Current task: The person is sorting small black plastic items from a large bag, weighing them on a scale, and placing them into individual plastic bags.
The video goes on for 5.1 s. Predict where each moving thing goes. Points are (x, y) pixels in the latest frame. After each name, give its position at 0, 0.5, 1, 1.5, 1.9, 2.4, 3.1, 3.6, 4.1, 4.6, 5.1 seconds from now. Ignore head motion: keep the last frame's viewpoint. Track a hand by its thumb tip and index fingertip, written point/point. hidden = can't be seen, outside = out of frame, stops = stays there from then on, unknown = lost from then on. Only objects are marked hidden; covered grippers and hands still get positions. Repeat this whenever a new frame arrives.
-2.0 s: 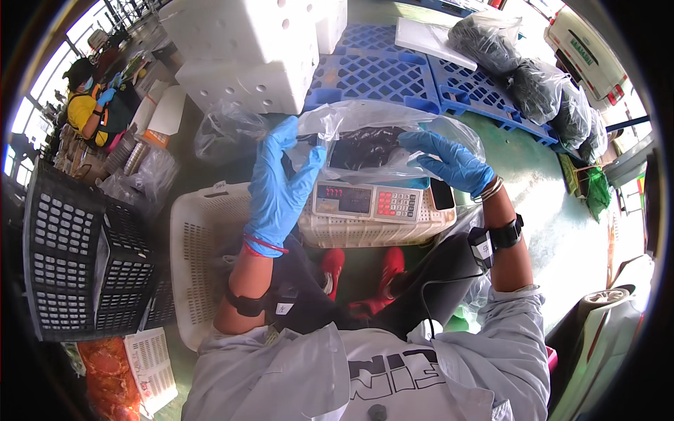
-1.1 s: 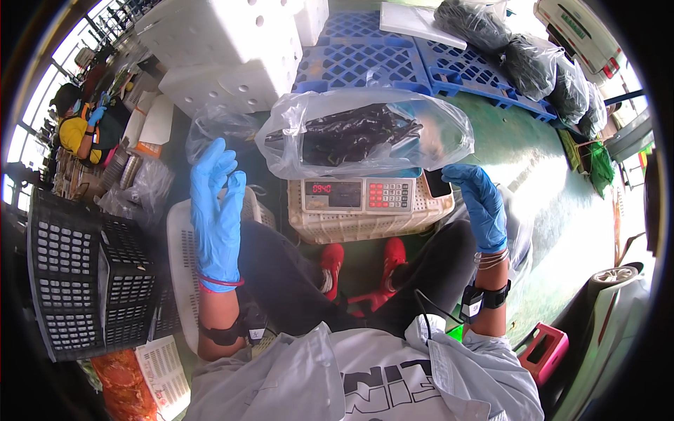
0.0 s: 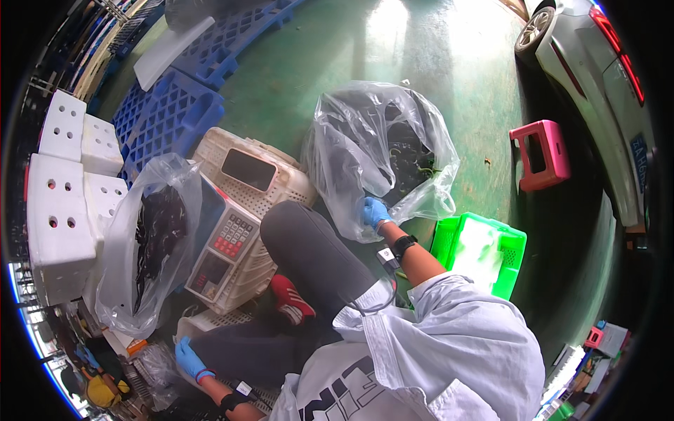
clear plastic bag of eggplants: (151, 242) (151, 242) (151, 242) (151, 242) (151, 242) (151, 242) (151, 242) (151, 242) (151, 242) (148, 250) (134, 272)
large clear sack of eggplants: (381, 158) (352, 154) (346, 161) stops
long dark eggplant: hidden hidden hidden hidden hidden hidden hidden (392, 163) (396, 168) (136, 254) hidden
left hand: (183, 339)/(185, 336) (177, 350)/(178, 348) (174, 341)/(176, 343) (176, 338)/(178, 338) (174, 339)/(177, 338) (175, 333)/(178, 332) (177, 346)/(179, 342) (174, 335)/(176, 332) (161, 347)/(154, 342) (116, 302)/(112, 296) (111, 324)/(95, 312)
right hand: (359, 202)/(357, 201) (302, 181)/(296, 182) (371, 175)/(364, 183) (354, 196)/(359, 195) (391, 152)/(402, 155) (400, 195)/(394, 197) (377, 179)/(379, 176) (389, 178)/(399, 168) (428, 184)/(421, 187) (150, 248)/(148, 228) (161, 204)/(150, 189)

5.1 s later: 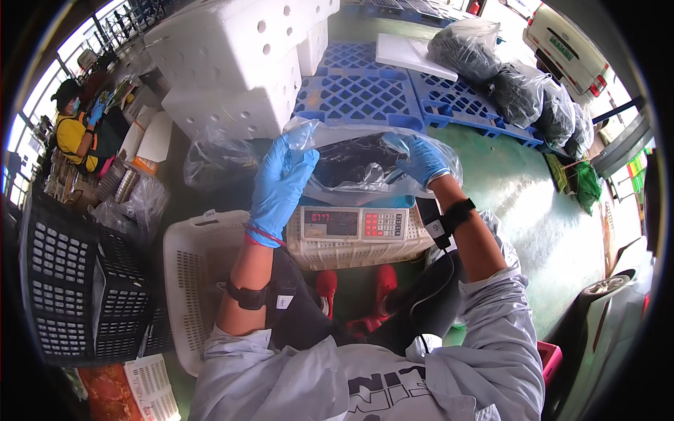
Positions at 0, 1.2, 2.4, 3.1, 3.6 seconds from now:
clear plastic bag of eggplants: (360, 162) (341, 162) (367, 176) (384, 174) (374, 194)
left hand: (309, 152)/(308, 126) (445, 166)/(443, 160) (387, 160)/(394, 148) (366, 142)/(366, 136) (348, 146)/(338, 155)
right hand: (402, 158)/(404, 142) (321, 211)/(311, 192) (377, 150)/(374, 141) (378, 174)/(378, 167) (420, 191)/(411, 187)

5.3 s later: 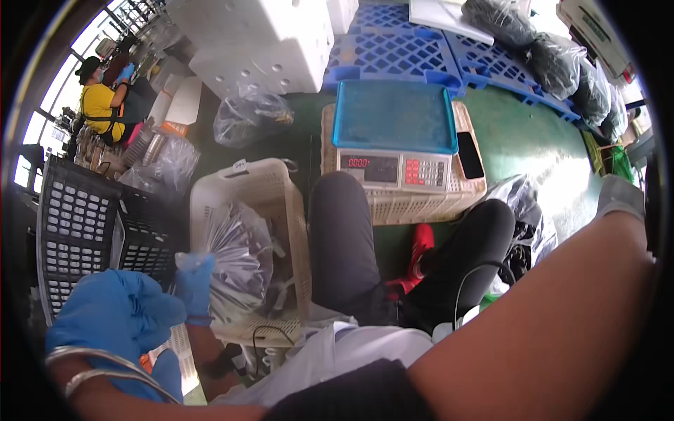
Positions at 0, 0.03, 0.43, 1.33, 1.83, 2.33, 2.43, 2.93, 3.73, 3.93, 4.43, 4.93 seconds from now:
clear plastic bag of eggplants: (234, 258) (236, 263) (249, 273) (252, 266) (255, 262) (255, 262) hidden hidden hidden hidden hidden hidden
clear plastic bag: hidden hidden hidden hidden hidden hidden hidden hidden (492, 257) (462, 223) (419, 244) (440, 232)
left hand: (209, 265)/(206, 263) (212, 267)/(209, 265) (224, 267)/(222, 268) (210, 236)/(215, 238) (324, 223)/(327, 213) (426, 220)/(432, 219) (413, 213)/(418, 213) (423, 237)/(426, 239) (440, 239)/(446, 243) (408, 227)/(413, 225) (407, 204)/(414, 211) (401, 215)/(394, 195)
right hand: (308, 301)/(299, 285) (315, 299)/(306, 285) (316, 278)/(305, 266) (313, 227)/(296, 224) (530, 203)/(527, 204) (457, 381)/(456, 380) (435, 388)/(433, 387) (453, 374)/(449, 380) (429, 259)/(432, 253) (409, 259)/(410, 250) (446, 249)/(436, 242) (477, 243)/(476, 248)

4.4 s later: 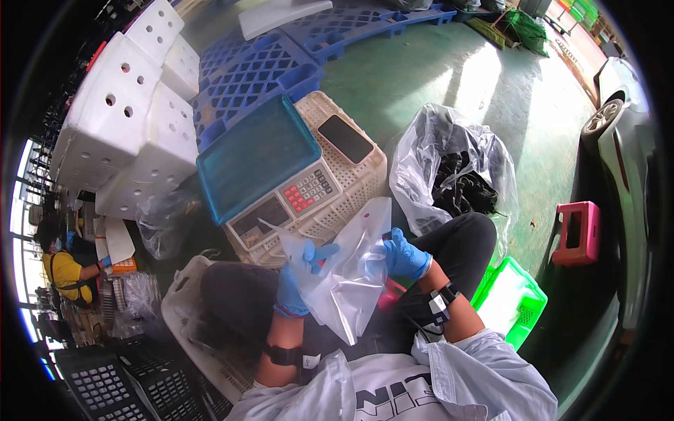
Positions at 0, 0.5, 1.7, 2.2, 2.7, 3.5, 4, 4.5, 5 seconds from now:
clear plastic bag: (342, 268) (362, 240) (328, 270) (328, 266) (351, 266) (359, 261) (362, 262) (365, 260) (357, 266)
left hand: (302, 245)/(312, 247) (315, 249)/(294, 237) (300, 259)/(294, 254) (305, 257)/(303, 247) (309, 270)/(314, 257) (325, 255)/(321, 246) (335, 255)/(331, 252) (343, 255)/(341, 251) (341, 261)/(338, 256)
right hand: (377, 251)/(366, 249) (411, 223)/(412, 227) (450, 186)/(454, 187) (394, 198)/(396, 192) (419, 122)/(414, 114) (417, 140)/(413, 129) (417, 177)/(423, 164) (418, 177)/(423, 171) (414, 189)/(419, 177)

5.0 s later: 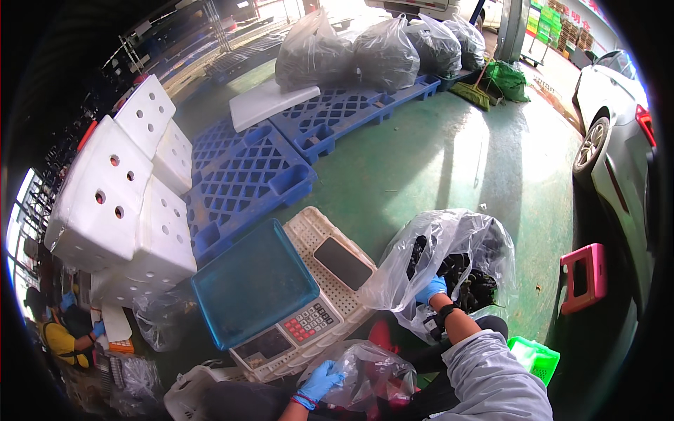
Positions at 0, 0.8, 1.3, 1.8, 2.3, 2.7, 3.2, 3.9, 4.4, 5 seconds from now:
clear plastic bag: (360, 376) (369, 375) (368, 372) (355, 385) (352, 390) (369, 343) (362, 368) (335, 371) (329, 380) (319, 377)
bunch of dark eggplants: hidden hidden hidden hidden (503, 278) (541, 302) (464, 370) (415, 366) (382, 364) (379, 370)
left hand: (344, 373)/(341, 368) (352, 366)/(352, 358) (342, 362)/(338, 356) (310, 370)/(318, 372) (301, 373)/(311, 364) (321, 355)/(319, 351) (318, 365)/(324, 365) (291, 375)/(295, 365) (319, 378)/(323, 369) (288, 372)/(294, 363)
right hand: (412, 289)/(417, 275) (414, 285)/(416, 276) (450, 253)/(461, 243) (472, 232)/(468, 231) (541, 252)/(536, 256) (584, 282)/(573, 282) (528, 338)/(493, 325) (449, 330)/(425, 334) (415, 329)/(400, 337) (405, 340)/(396, 341)

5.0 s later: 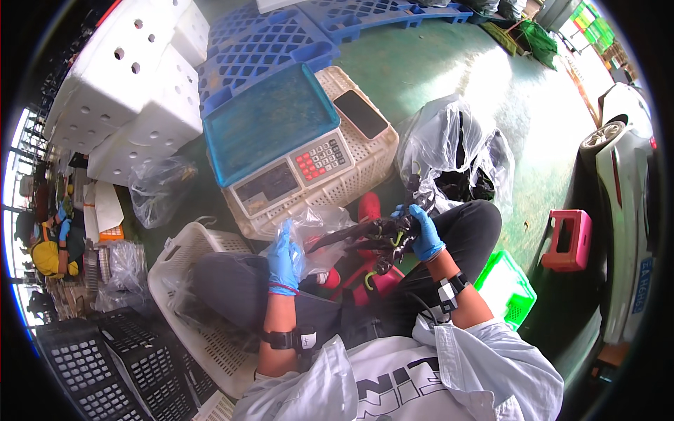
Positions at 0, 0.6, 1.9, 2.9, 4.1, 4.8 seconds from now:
clear plastic bag: (316, 237) (298, 232) (284, 257) (346, 220) (326, 211) (332, 226)
bunch of dark eggplants: (379, 234) (372, 220) (267, 268) (356, 218) hidden hidden
left hand: (285, 227)/(292, 219) (336, 242)/(336, 220) (255, 269)/(241, 247) (268, 227)/(280, 233) (295, 218)/(296, 204) (313, 234)/(308, 205)
right hand: (410, 203)/(399, 205) (396, 188)/(389, 193) (290, 260)/(291, 256) (400, 194)/(395, 175) (346, 264)/(343, 258) (336, 223)/(339, 219)

